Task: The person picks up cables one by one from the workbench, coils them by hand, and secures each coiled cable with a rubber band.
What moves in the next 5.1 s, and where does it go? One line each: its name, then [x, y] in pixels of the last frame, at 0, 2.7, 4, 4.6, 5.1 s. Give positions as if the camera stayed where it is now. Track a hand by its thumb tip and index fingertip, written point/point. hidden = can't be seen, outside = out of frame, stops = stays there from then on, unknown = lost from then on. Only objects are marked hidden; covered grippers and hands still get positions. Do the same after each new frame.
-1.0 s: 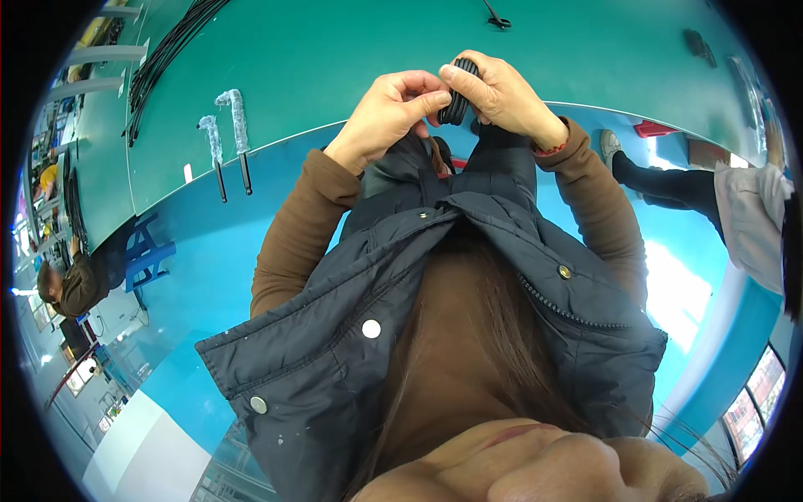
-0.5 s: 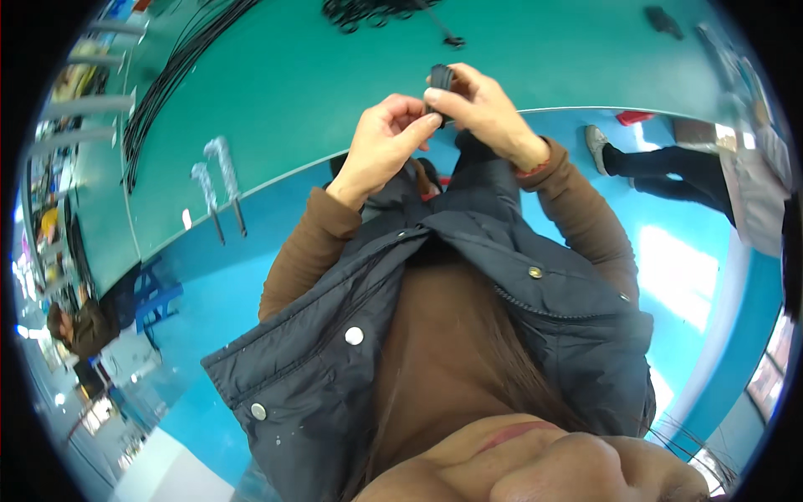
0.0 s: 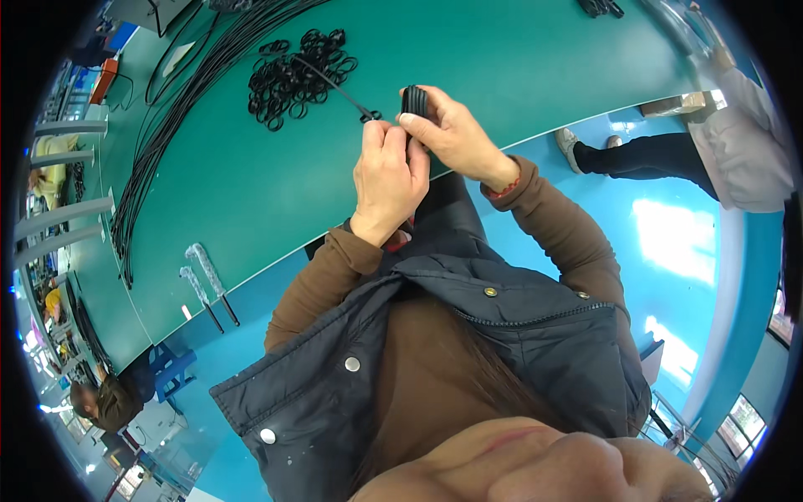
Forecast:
coiled black cable: [414, 105] [602, 14] hidden hidden hidden
long black cable: hidden [280, 9] [328, 251] [329, 246] [304, 232]
left hand: [414, 143]/[406, 135] [73, 207]/[73, 205] [318, 232]/[343, 199] [326, 230]/[356, 204] [301, 220]/[327, 182]
right hand: [407, 115]/[405, 94] [690, 85]/[689, 76] [356, 240]/[357, 234] [371, 252]/[374, 246] [383, 272]/[383, 265]

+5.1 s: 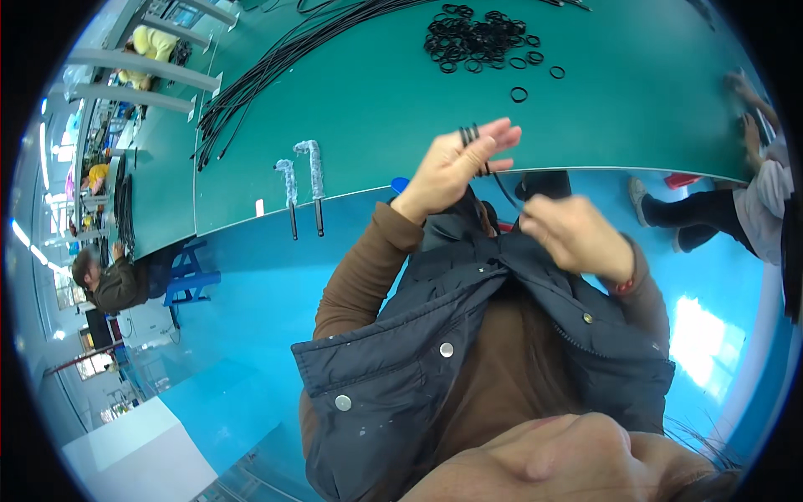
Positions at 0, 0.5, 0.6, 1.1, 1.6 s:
long black cable: [478, 151] [464, 135] [466, 133] [466, 144] [500, 152]
left hand: [489, 134]/[513, 122] [465, 109]/[494, 96] [479, 122]/[495, 105] [457, 115]/[492, 106] [511, 160]/[531, 166]
right hand: [533, 218]/[533, 212] [527, 220]/[526, 217] [531, 225]/[538, 222] [524, 200]/[524, 194] [529, 135]/[504, 134]

